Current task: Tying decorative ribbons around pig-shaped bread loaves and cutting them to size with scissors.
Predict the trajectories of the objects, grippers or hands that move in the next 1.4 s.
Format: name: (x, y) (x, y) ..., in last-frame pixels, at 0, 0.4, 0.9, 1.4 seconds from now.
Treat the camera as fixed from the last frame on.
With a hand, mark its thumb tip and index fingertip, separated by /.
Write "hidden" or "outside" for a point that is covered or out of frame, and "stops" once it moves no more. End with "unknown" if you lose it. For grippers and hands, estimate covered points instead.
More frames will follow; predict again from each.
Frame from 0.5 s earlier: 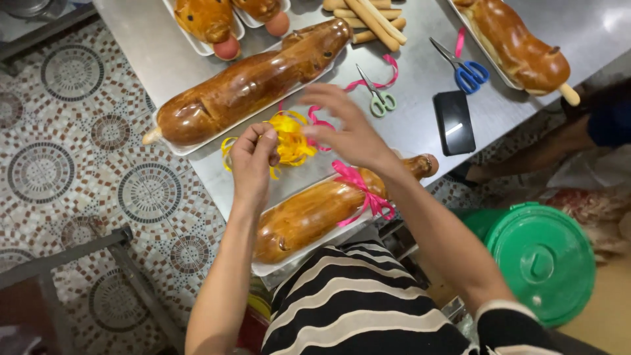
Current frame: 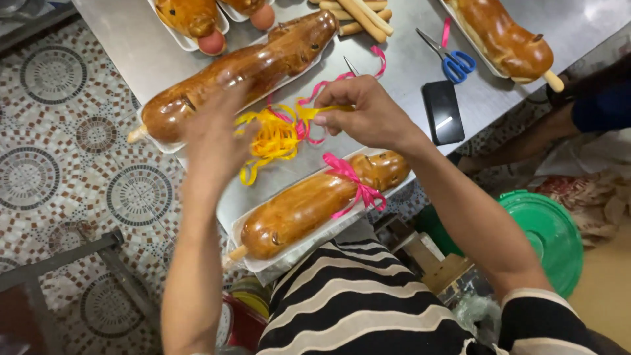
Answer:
left hand: (264, 128)/(251, 87) (315, 160)/(313, 159) (340, 186)/(338, 186) (342, 188)/(337, 190)
right hand: (313, 119)/(311, 116) (365, 150)/(362, 149) (351, 177)/(349, 175) (354, 183)/(360, 182)

